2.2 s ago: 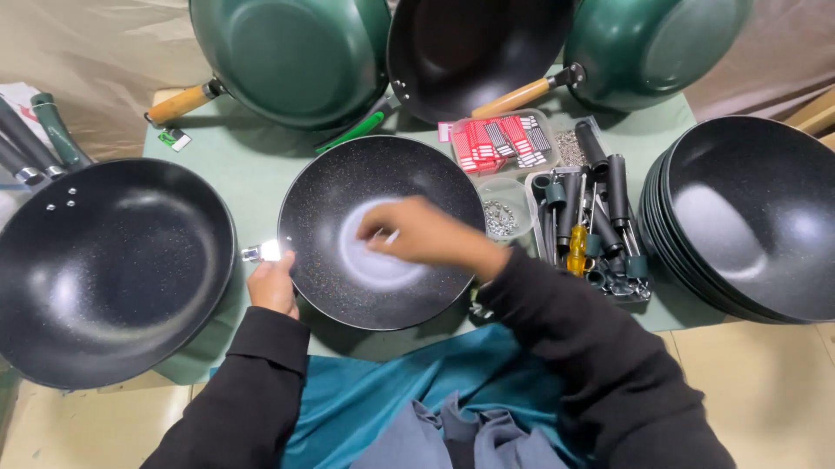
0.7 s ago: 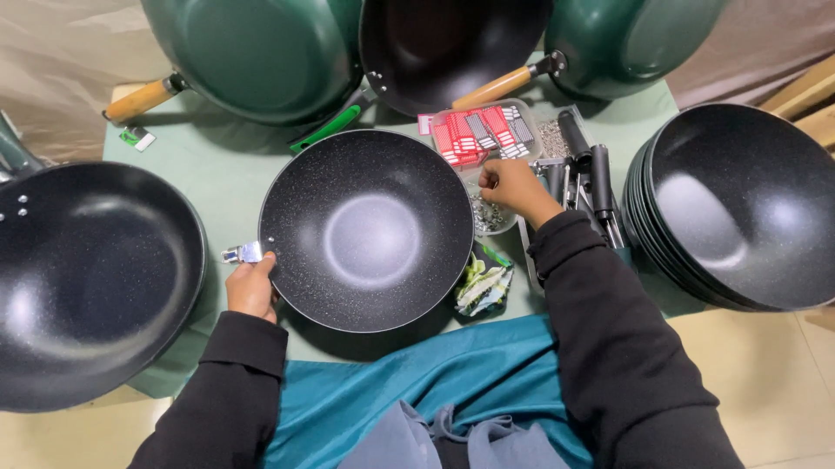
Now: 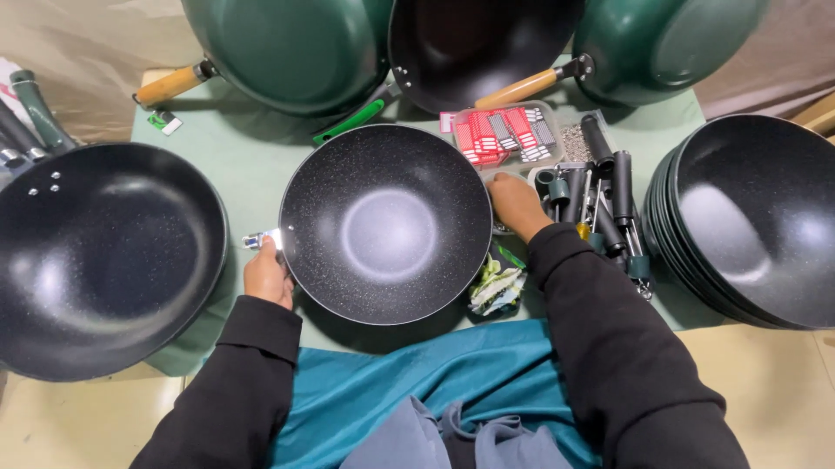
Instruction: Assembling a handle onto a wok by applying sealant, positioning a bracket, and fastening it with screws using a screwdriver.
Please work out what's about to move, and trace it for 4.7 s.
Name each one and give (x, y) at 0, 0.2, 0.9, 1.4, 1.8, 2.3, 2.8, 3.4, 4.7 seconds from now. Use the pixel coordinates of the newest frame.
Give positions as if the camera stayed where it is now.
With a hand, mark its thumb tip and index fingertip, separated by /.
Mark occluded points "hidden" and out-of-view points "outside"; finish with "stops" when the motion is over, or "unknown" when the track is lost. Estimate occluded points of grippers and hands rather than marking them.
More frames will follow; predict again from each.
left hand: (270, 236)/(285, 242) (273, 238)/(285, 242) (279, 253)/(278, 255) (274, 246)/(278, 241) (274, 250)/(278, 244) (275, 252)/(281, 245) (291, 248)/(287, 242) (299, 248)/(294, 243) (285, 259)/(276, 251)
right hand: (495, 194)/(490, 194) (498, 196)/(497, 195) (335, 241)/(336, 238) (266, 269)/(257, 263) (266, 259)/(266, 261) (270, 260)/(271, 261) (307, 230)/(307, 226) (299, 237)/(298, 231) (298, 297)/(300, 238)

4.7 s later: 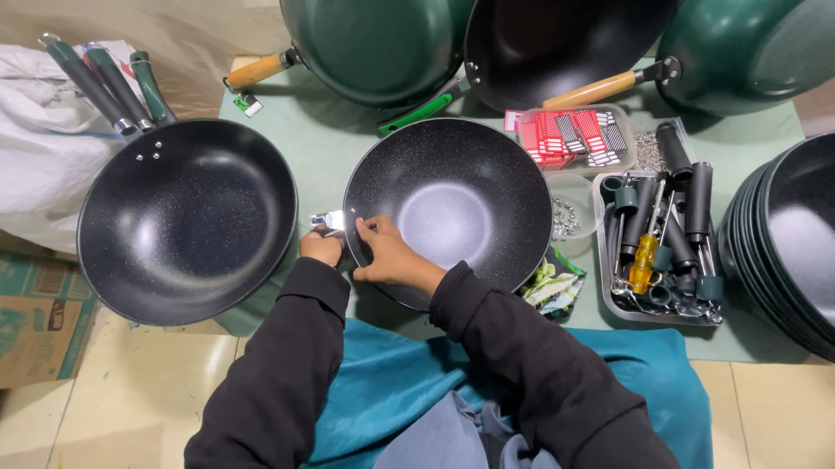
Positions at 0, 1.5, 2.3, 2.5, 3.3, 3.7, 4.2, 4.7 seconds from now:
right hand: (353, 277)/(360, 221) (372, 239)/(360, 221) (361, 224)/(361, 220) stops

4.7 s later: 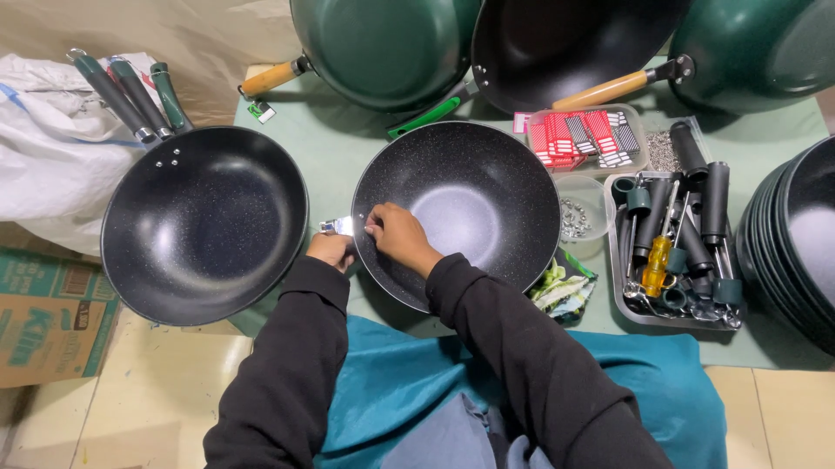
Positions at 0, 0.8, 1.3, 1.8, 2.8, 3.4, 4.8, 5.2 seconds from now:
green wok with black speckled interior: (457, 218) (457, 219) (457, 219) (457, 218) (455, 218) (454, 216) (408, 179) (455, 174)
shiny metal handle bracket: (338, 225) (340, 227) (339, 227) (340, 225) (338, 225) (337, 225) (410, 143) (535, 117)
left hand: (354, 244)/(350, 238) (352, 248)/(351, 244) (356, 244)/(351, 240) (355, 241)/(350, 238) (357, 242)/(351, 238) (355, 242)/(351, 239) (396, 153)/(390, 145) (510, 123)/(503, 120)
right hand: (368, 228)/(371, 226) (370, 229)/(372, 227) (369, 229)/(372, 228) (369, 229)/(372, 226) (369, 227)/(371, 226) (352, 280)/(365, 229) (415, 221)/(404, 161) (512, 191)/(505, 155)

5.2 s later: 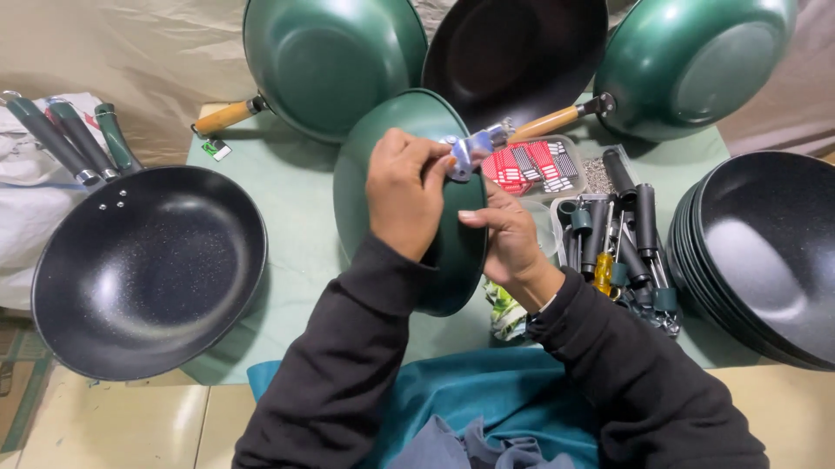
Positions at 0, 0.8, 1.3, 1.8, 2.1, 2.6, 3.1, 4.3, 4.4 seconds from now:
green wok with black speckled interior: (407, 202) (424, 226) stops
shiny metal handle bracket: (475, 149) (519, 193) stops
left hand: (454, 155)/(446, 153) (493, 185)/(495, 187) (497, 191)/(490, 187) (493, 186)/(491, 189) (495, 191)/(489, 189) (489, 187)/(490, 188) (492, 187)/(491, 187) (494, 191)/(488, 190) (497, 197)/(490, 189)
right hand: (461, 216)/(452, 183) (503, 206)/(508, 222) stops

